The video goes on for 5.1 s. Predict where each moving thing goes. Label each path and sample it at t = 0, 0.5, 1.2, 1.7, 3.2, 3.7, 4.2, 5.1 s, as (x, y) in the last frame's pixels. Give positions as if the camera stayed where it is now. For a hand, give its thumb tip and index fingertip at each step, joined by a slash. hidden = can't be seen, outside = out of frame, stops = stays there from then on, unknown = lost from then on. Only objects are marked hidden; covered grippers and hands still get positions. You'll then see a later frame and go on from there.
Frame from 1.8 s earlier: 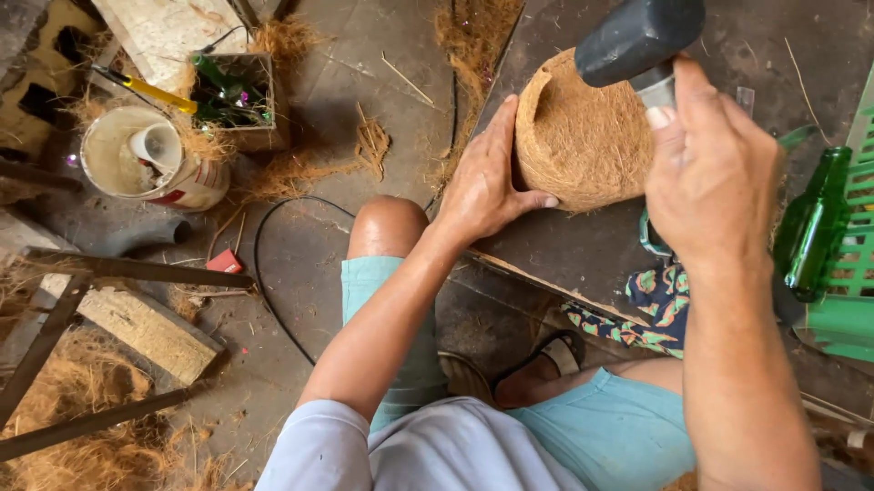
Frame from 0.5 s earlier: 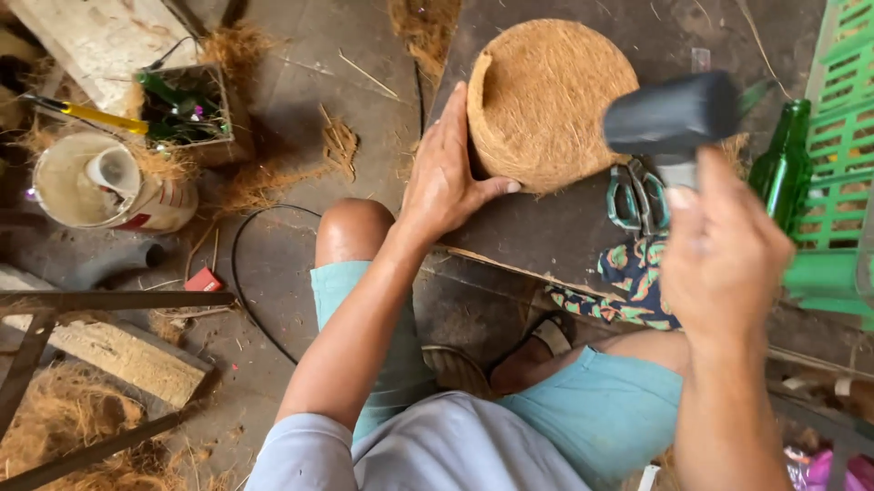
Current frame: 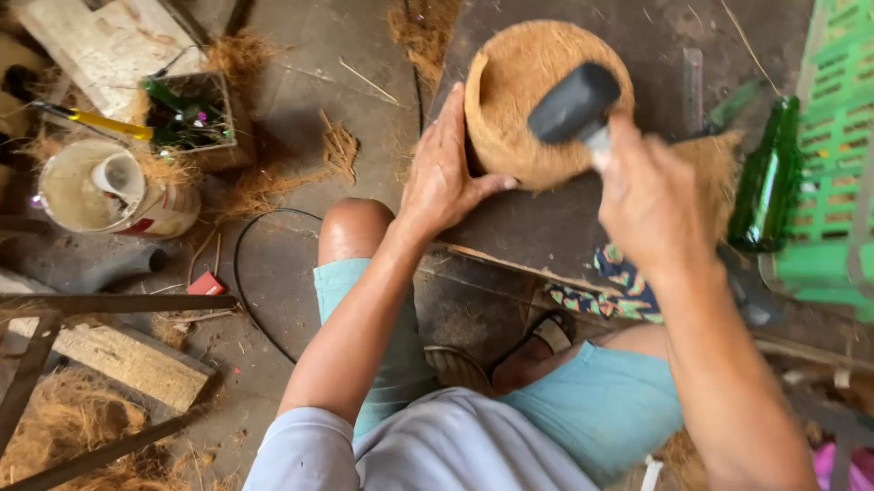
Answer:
round coconut-fibre pot: (548, 104) (550, 101) (554, 118) (544, 146) stops
black rubber mallet: (601, 145) (611, 192) (620, 187) (746, 88) (687, 77) (643, 114) (698, 109) (712, 101)
left hand: (519, 183)/(458, 86) (520, 168)/(464, 82) (463, 147)/(472, 108) (529, 105)/(481, 46) (533, 109)/(499, 59) stops
right hand: (616, 160)/(615, 111) (623, 197)/(631, 169) (643, 152)/(630, 143) (748, 92)/(766, 45) (683, 89)/(688, 56) (661, 140)/(656, 100) (703, 120)/(713, 73) (713, 115)/(732, 72)

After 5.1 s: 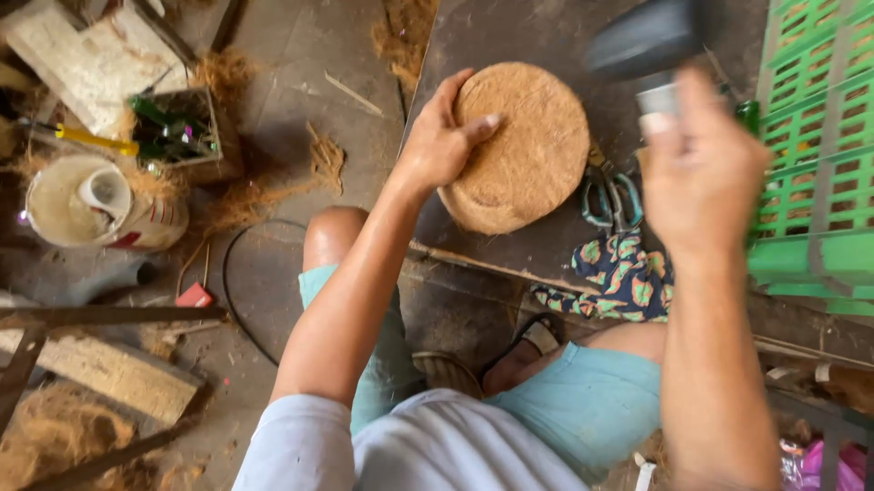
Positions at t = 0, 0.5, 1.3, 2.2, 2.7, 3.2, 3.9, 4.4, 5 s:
round coconut-fibre pot: (515, 146) (514, 147) (516, 145) (508, 131) (508, 131) (511, 119) (508, 117) (503, 103) (509, 123)
black rubber mallet: (660, 104) (609, 187) (598, 217) (613, 127) (651, 134) (641, 166) (581, 157) (626, 138) (646, 197)
left hand: (497, 115)/(473, 72) (499, 115)/(476, 71) (500, 112)/(478, 70) (469, 180)/(424, 123) (464, 144)/(427, 94) (518, 209)/(429, 110) (517, 211)/(432, 110) (483, 179)/(425, 93) (457, 96)/(456, 62)
right hand: (661, 116)/(675, 76) (622, 209)/(621, 160) (614, 243)/(606, 192) (607, 123)/(598, 113) (646, 151)/(658, 90) (652, 203)/(659, 163) (631, 190)/(606, 171) (641, 171)/(661, 118) (652, 237)/(669, 190)

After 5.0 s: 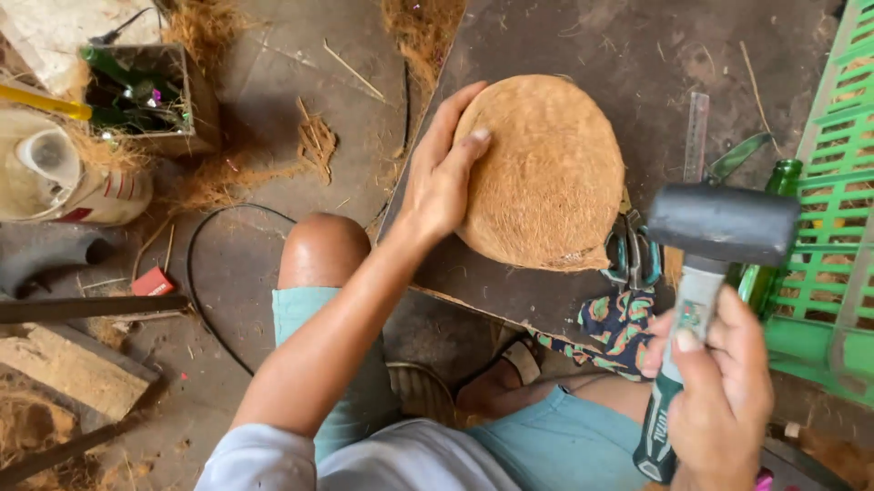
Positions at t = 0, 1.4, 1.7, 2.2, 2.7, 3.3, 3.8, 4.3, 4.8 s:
round coconut-fibre pot: (538, 173) (540, 259) (536, 254) stops
black rubber mallet: (695, 307) (680, 272) (643, 252) (623, 223) (715, 252) (669, 232) stops
left hand: (481, 136)/(483, 88) (522, 232)/(490, 138) (527, 231)/(491, 142) (529, 231)/(491, 140) (529, 163)/(543, 160) (527, 161)/(536, 170) (521, 163)/(529, 173) (502, 167)/(517, 171) (518, 171)/(522, 162)
right hand: (683, 334)/(707, 278) (681, 305)/(710, 246) (649, 292)/(663, 232) (636, 276)/(642, 210) (710, 259)/(724, 218) (628, 235)/(623, 205) (597, 221)/(602, 189) (591, 204)/(590, 172) (592, 199)/(584, 171)

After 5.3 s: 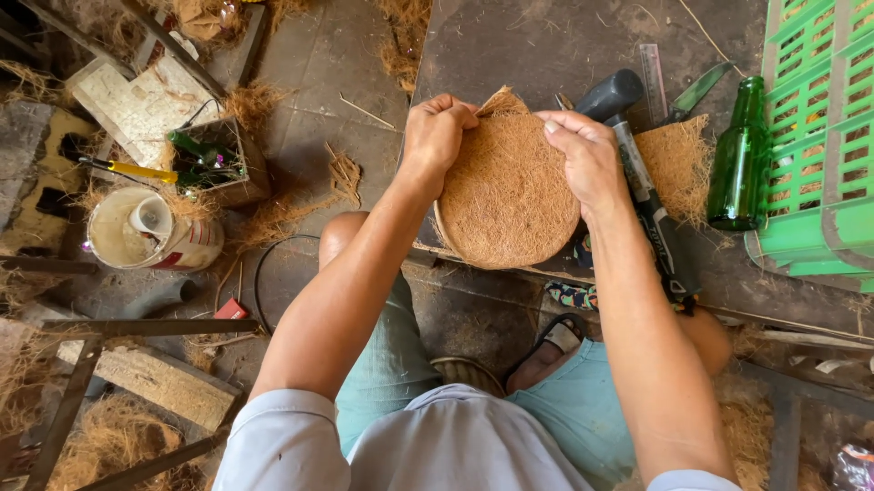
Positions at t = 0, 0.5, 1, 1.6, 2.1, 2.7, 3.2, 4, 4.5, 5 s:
round coconut-fibre pot: (507, 184) (507, 183) (505, 183) (507, 185) (473, 163) (476, 158) stops
left hand: (479, 122)/(483, 117) (474, 120)/(480, 117) (487, 117)/(493, 113) (462, 120)/(471, 103) (461, 273)/(406, 210) (383, 197)/(412, 160) (461, 225)/(460, 208) (485, 220)/(480, 218) stops
right hand: (546, 131)/(535, 114) (548, 129)/(534, 115) (539, 128)/(529, 110) (603, 130)/(601, 107) (600, 94)/(548, 76) (581, 137)/(547, 107) (564, 182)/(566, 156) (478, 208)/(485, 208) (487, 220)/(509, 213) (487, 228)/(493, 202)

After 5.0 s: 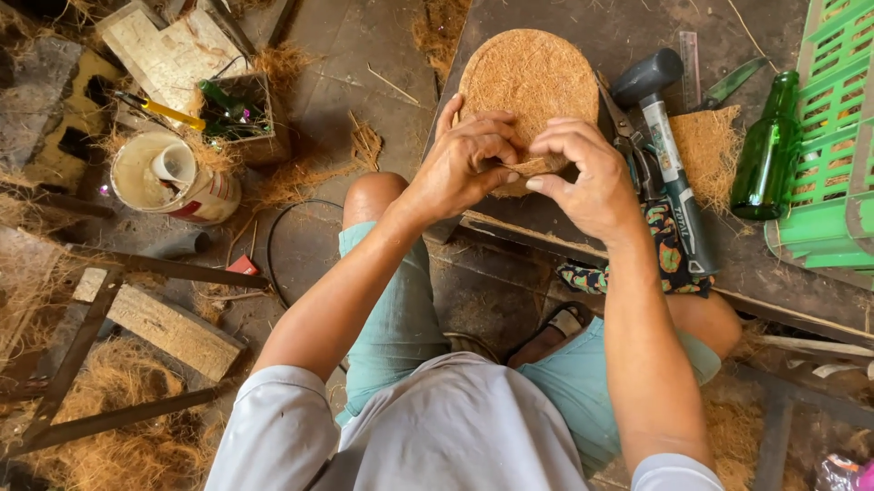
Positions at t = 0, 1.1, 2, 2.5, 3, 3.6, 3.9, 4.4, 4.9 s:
flat scrap of coconut-fibre mat: (705, 154) (705, 154) (705, 154) (705, 154) (705, 154) (705, 154) (705, 154) (725, 142) (698, 140)
left hand: (520, 176)/(516, 167) (525, 176)/(517, 170) (536, 153)/(531, 155) (495, 177)/(442, 95) (466, 124)/(450, 90) (470, 102)/(464, 72) (466, 100)/(460, 68) (481, 94)/(442, 42) (766, 203)/(768, 117)
right hand: (525, 182)/(535, 156) (521, 177)/(533, 158) (658, 151)/(658, 139) (673, 205)/(695, 173) (605, 146)/(609, 122) (757, 185)/(748, 170) (750, 185)/(740, 158) (774, 178)/(767, 171) (802, 177)/(819, 167)

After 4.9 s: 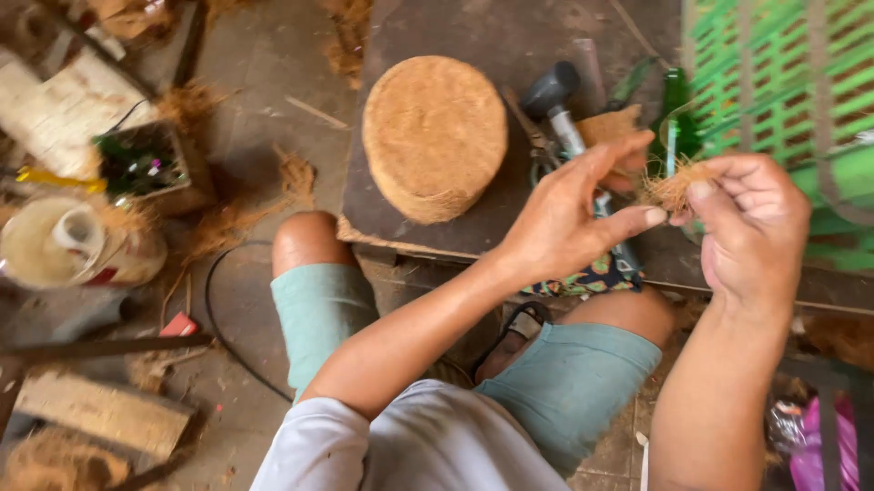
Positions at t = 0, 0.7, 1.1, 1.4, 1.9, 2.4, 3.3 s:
small tuft of loose coconut fibre: (672, 185) (370, 115) (372, 99) (366, 105) (372, 102) (383, 95) (378, 95)
left hand: (659, 221)/(648, 137) (352, 140)/(346, 130) (374, 124)/(365, 102) (364, 125)/(364, 120) (360, 136)/(357, 107) (375, 115)/(363, 77) (356, 133)/(345, 121)
right hand: (693, 183)/(705, 172) (391, 105)/(393, 106) (383, 95)/(385, 105) (378, 118)/(371, 106) (385, 97)/(381, 97) (394, 108)/(389, 82) (389, 95)/(386, 76)

